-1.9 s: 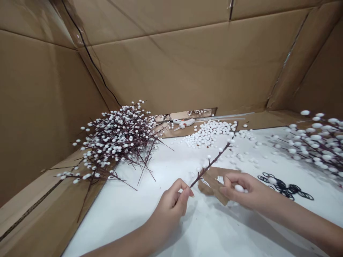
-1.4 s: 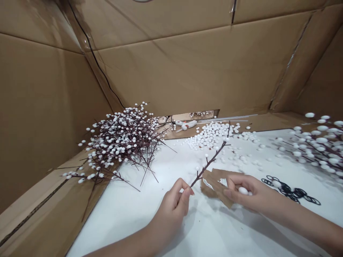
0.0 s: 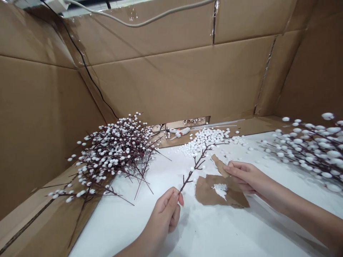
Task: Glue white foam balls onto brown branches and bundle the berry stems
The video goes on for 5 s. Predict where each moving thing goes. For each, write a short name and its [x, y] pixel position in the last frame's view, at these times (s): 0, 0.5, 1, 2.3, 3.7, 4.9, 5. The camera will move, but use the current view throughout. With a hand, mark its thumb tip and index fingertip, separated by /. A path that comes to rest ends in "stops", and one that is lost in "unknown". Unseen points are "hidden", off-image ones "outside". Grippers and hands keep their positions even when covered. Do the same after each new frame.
small cardboard strip: [220, 166] [221, 170] [220, 170] [222, 164] [227, 158] [229, 152] [231, 150]
left hand: [178, 191]/[180, 208] [182, 193]/[185, 209] [182, 193]/[185, 208] [177, 189]/[178, 210] [176, 186]/[180, 207] [174, 184]/[174, 205] [174, 184]/[174, 205]
right hand: [221, 165]/[237, 176] [222, 168]/[239, 179] [222, 169]/[240, 179] [224, 163]/[239, 174] [228, 159]/[243, 169] [232, 154]/[242, 165] [234, 152]/[240, 163]

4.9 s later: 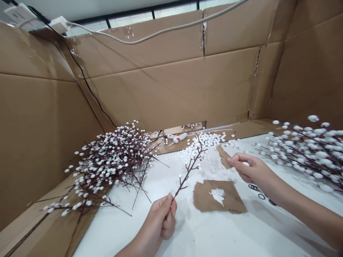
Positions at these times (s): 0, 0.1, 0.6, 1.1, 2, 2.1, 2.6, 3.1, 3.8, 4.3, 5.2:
brown branch: [190, 170] [190, 170] [189, 169] [189, 172] [190, 167] [190, 167] [189, 166] [189, 167] [177, 165] [170, 163] [170, 163]
small cardboard strip: [223, 157] [225, 155] [233, 151] [231, 151] [232, 153] [231, 153] [231, 152] [232, 152] [223, 166] [233, 188] [225, 187]
left hand: [171, 191]/[172, 213] [170, 191]/[172, 213] [169, 190]/[174, 207] [169, 191]/[171, 209] [166, 190]/[165, 208] [166, 190]/[164, 208] [165, 189]/[164, 207] [166, 189]/[166, 207] [162, 187]/[162, 204] [166, 189]/[162, 203] [167, 189]/[171, 195]
right hand: [226, 159]/[236, 169] [228, 157]/[234, 167] [234, 153]/[234, 159] [234, 154]/[235, 160] [235, 153]/[234, 159] [235, 153]/[233, 159] [235, 152]/[233, 159] [236, 152]/[234, 158] [226, 165]/[230, 175] [234, 185]/[247, 191] [236, 169]/[235, 175]

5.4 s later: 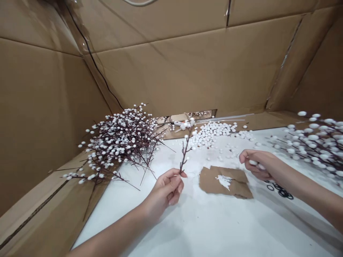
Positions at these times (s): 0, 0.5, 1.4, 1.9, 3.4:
brown branch: [185, 149] [186, 151] [195, 159] [198, 160] [206, 162]
white foam ball: hidden [211, 177] [199, 188] [197, 190] [198, 193]
white foam ball: hidden hidden [209, 186] [208, 188] [206, 192]
left hand: [182, 175]/[184, 178] [183, 179]/[177, 191] [191, 192]/[195, 205] [191, 192]/[196, 207] [196, 195]/[199, 211]
right hand: [243, 157]/[243, 164] [211, 171]/[205, 176] [200, 190]/[193, 186] [197, 191]/[192, 190] [194, 192]/[195, 195]

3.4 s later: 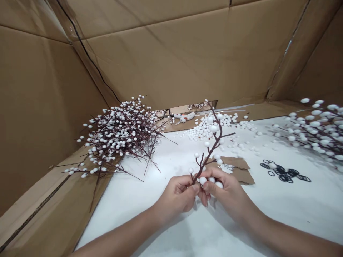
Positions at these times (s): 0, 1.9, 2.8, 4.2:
brown branch: [211, 151] [192, 183] [195, 200] [195, 207]
white foam ball: [203, 181] [186, 185] [200, 209] [200, 216]
white foam ball: [212, 180] [228, 171] [205, 176] [204, 177]
white foam ball: [219, 185] [234, 179] [217, 176] [217, 178]
left hand: [201, 182]/[205, 198] [192, 168]/[189, 167] [201, 178]/[195, 183] [203, 183]/[201, 188]
right hand: [200, 180]/[201, 183] [219, 162]/[225, 176] [206, 177]/[201, 174] [207, 179]/[198, 175]

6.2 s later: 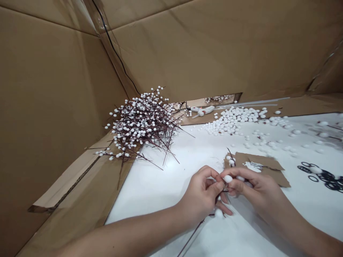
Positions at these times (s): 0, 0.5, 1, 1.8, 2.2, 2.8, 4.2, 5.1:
brown branch: [213, 208] [213, 209] [212, 210] [215, 194] [205, 182] [206, 190] [202, 189] [210, 197]
white foam ball: [219, 213] [218, 213] [218, 214] [220, 206] [206, 191] [199, 210] [203, 207] [206, 235]
white foam ball: [228, 178] [227, 179] [227, 181] [225, 170] [207, 158] [216, 181] [210, 177] [223, 182]
white foam ball: [240, 178] [240, 179] [239, 179] [256, 168] [268, 174] [263, 180] [238, 163] [234, 170]
left hand: [231, 180]/[222, 184] [232, 179]/[222, 184] [231, 181]/[220, 185] [227, 172]/[220, 178] [214, 162]/[210, 166] [216, 163]/[218, 167] [208, 156]/[211, 163] [225, 171]/[224, 175]
right hand: [229, 181]/[221, 179] [227, 180]/[222, 184] [227, 182]/[220, 182] [240, 166]/[230, 150] [257, 146]/[241, 155] [241, 164]/[236, 155] [241, 161]/[231, 158] [233, 170]/[235, 168]

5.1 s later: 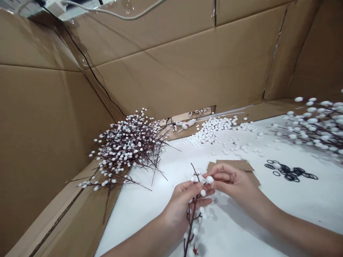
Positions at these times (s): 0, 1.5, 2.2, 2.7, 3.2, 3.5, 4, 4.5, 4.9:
brown branch: [193, 211] [194, 218] [193, 220] [193, 220] [194, 219] [193, 222] stops
white foam ball: [191, 251] [191, 256] [191, 256] [192, 255] [194, 256] [192, 256] outside stops
white foam ball: [203, 193] [206, 197] [205, 197] [206, 196] [203, 195] [204, 196] [207, 200] stops
white foam ball: [210, 179] [211, 185] [211, 186] [211, 185] [208, 184] [210, 188] [212, 188] [211, 187] [212, 190]
left hand: [204, 182]/[204, 186] [206, 185]/[203, 195] [205, 186]/[202, 193] [206, 185]/[206, 192] [206, 184]/[209, 189] [208, 186]/[210, 192] [211, 190]/[215, 193] stops
right hand: [209, 180]/[211, 177] [208, 187]/[214, 184] [211, 189]/[215, 187] [208, 187]/[213, 186] [211, 180]/[206, 174] [217, 183]/[207, 192] [212, 185]/[215, 195] [212, 193]/[209, 185] [212, 192]/[215, 192]

